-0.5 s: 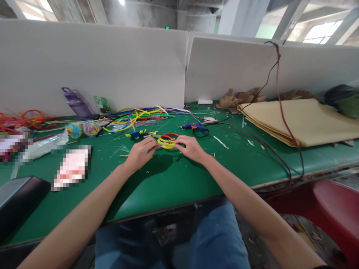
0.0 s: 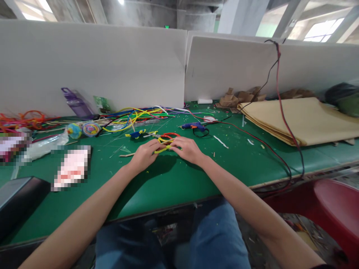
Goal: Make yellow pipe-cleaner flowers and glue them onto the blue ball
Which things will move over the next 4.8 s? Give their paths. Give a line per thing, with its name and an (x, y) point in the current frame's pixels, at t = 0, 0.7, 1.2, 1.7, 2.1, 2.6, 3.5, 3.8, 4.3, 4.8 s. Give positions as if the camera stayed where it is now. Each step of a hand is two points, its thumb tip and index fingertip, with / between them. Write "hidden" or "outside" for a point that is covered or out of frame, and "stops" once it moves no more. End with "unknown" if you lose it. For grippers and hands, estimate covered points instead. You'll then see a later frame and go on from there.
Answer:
yellow pipe cleaner: (165, 149) (167, 146) (174, 143) (169, 142) (170, 144) (170, 145) (170, 151) (169, 150) (172, 151) (168, 149)
thin wooden stick: hidden hidden (176, 129) (172, 132) (171, 133) (173, 134) (169, 139) (171, 139) (174, 140) (177, 139)
left hand: (159, 150)/(166, 149) (162, 148)/(165, 147) (166, 145)/(164, 137) (170, 148)/(168, 149) (170, 150)/(169, 152) (170, 147)/(170, 149) (172, 156)/(173, 161) (171, 156)/(171, 160) (169, 151)/(170, 159) (167, 149)/(166, 155)
right hand: (171, 148)/(170, 149) (172, 148)/(171, 146) (175, 138)/(174, 140) (171, 143)/(169, 144) (171, 144)/(170, 145) (171, 142)/(172, 144) (170, 148)/(170, 151) (172, 143)/(171, 145) (171, 146)/(168, 148) (175, 140)/(181, 144)

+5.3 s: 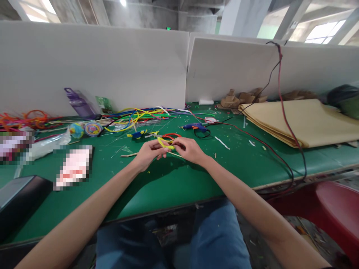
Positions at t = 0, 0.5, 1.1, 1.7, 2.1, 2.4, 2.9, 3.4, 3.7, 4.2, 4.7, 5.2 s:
left hand: (169, 149)/(169, 146) (171, 151)/(170, 146) (169, 149)/(168, 150) (174, 159)/(172, 161) (173, 155)/(170, 156) (169, 146)/(166, 147) (170, 148)/(168, 146) stops

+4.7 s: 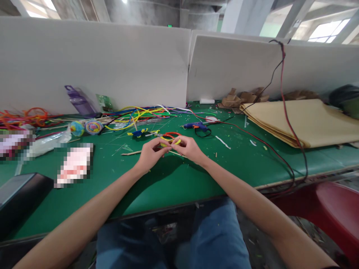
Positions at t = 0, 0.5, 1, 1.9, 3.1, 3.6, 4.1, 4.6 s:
left hand: (172, 148)/(170, 147) (171, 148)/(170, 144) (172, 149)/(170, 146) (172, 148)/(171, 147) (171, 146)/(169, 146) (175, 153)/(174, 154) (173, 156)/(172, 159) (174, 152)/(172, 154)

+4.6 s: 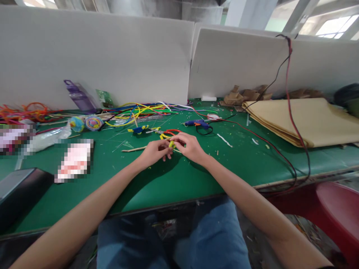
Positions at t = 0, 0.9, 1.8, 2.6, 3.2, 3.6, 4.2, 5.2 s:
left hand: (175, 149)/(173, 151) (175, 151)/(171, 155) (174, 149)/(171, 145) (169, 145)/(170, 143) (171, 147)/(172, 137) (172, 149)/(173, 141) (173, 148)/(169, 144) (171, 146)/(171, 143)
right hand: (176, 143)/(171, 143) (174, 144)/(171, 147) (174, 142)/(173, 143) (174, 142)/(174, 141) (174, 142)/(172, 142) (173, 142)/(177, 138) (173, 141)/(173, 141) (174, 140)/(173, 141)

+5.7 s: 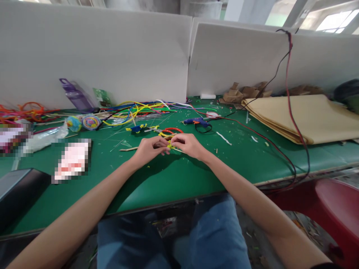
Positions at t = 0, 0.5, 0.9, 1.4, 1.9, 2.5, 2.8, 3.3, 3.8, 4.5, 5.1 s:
yellow pipe cleaner: (170, 146) (169, 141) (168, 140) (170, 140) (170, 146) (170, 140) (171, 142) stops
left hand: (170, 148)/(169, 146) (169, 144)/(166, 141) (167, 142)/(166, 139) (168, 143)/(168, 140) (170, 147)/(170, 146) (168, 142)/(166, 140) (170, 146)/(169, 143) (170, 145)/(167, 143) (170, 147)/(168, 145) (170, 145)/(168, 143) (171, 148)/(169, 146)
right hand: (172, 143)/(171, 146) (172, 140)/(172, 138) (171, 142)/(172, 141) (173, 138)/(172, 140) (172, 142)/(171, 144) (173, 139)/(171, 139) (174, 141)/(172, 142) (173, 140)/(171, 141) (174, 141)/(173, 143) (174, 139)/(174, 141) (174, 142)/(173, 145)

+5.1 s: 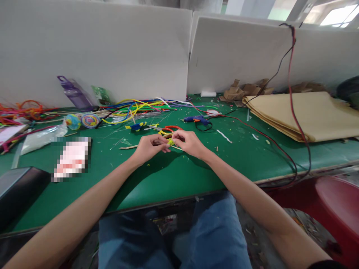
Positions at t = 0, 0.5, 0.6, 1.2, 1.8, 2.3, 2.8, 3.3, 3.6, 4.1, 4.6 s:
left hand: (171, 146)/(168, 145) (171, 146)/(169, 143) (171, 145)/(169, 143) (169, 142)/(167, 140) (169, 142)/(167, 139) (168, 138)/(168, 137) (168, 139)/(168, 137) (166, 136)/(167, 136) (165, 135)/(167, 137) (166, 137)/(167, 139) (168, 140)/(168, 139)

